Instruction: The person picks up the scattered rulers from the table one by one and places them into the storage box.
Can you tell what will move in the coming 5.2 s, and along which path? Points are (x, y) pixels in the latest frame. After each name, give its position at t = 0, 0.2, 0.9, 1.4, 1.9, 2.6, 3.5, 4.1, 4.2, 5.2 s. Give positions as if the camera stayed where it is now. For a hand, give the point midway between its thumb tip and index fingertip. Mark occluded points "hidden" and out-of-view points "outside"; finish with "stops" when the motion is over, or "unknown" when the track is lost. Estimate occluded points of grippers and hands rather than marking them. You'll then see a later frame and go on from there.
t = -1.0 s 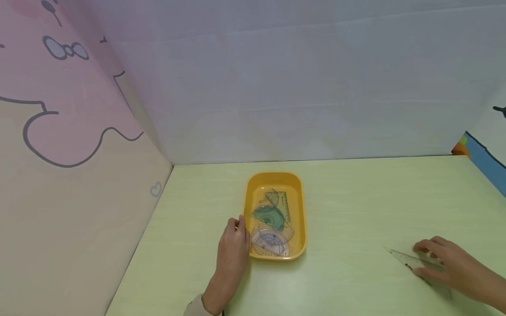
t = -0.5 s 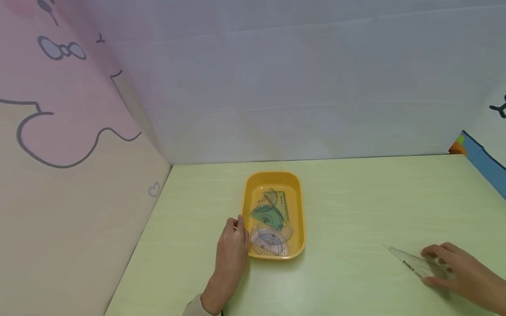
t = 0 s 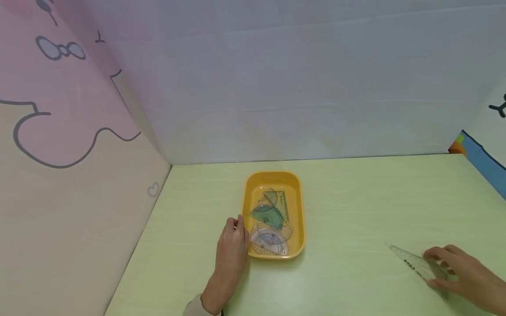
clear plastic triangle ruler: (421, 266) (422, 266) (420, 265) (417, 266) (416, 264) (408, 256) (390, 231) (372, 214) (370, 213) (340, 197)
right hand: (423, 269) (422, 269) (421, 270) (422, 267) (426, 261) (422, 248) (403, 228) (385, 213) (382, 212) (352, 196)

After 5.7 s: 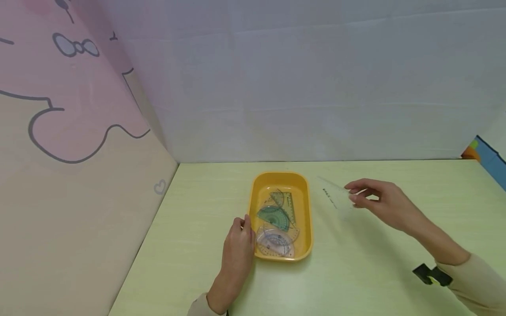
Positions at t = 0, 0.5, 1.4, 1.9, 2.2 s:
clear plastic triangle ruler: (336, 195) (323, 192) (299, 192) (291, 202) (285, 207)
right hand: (347, 194) (333, 191) (311, 193) (300, 198) (296, 202)

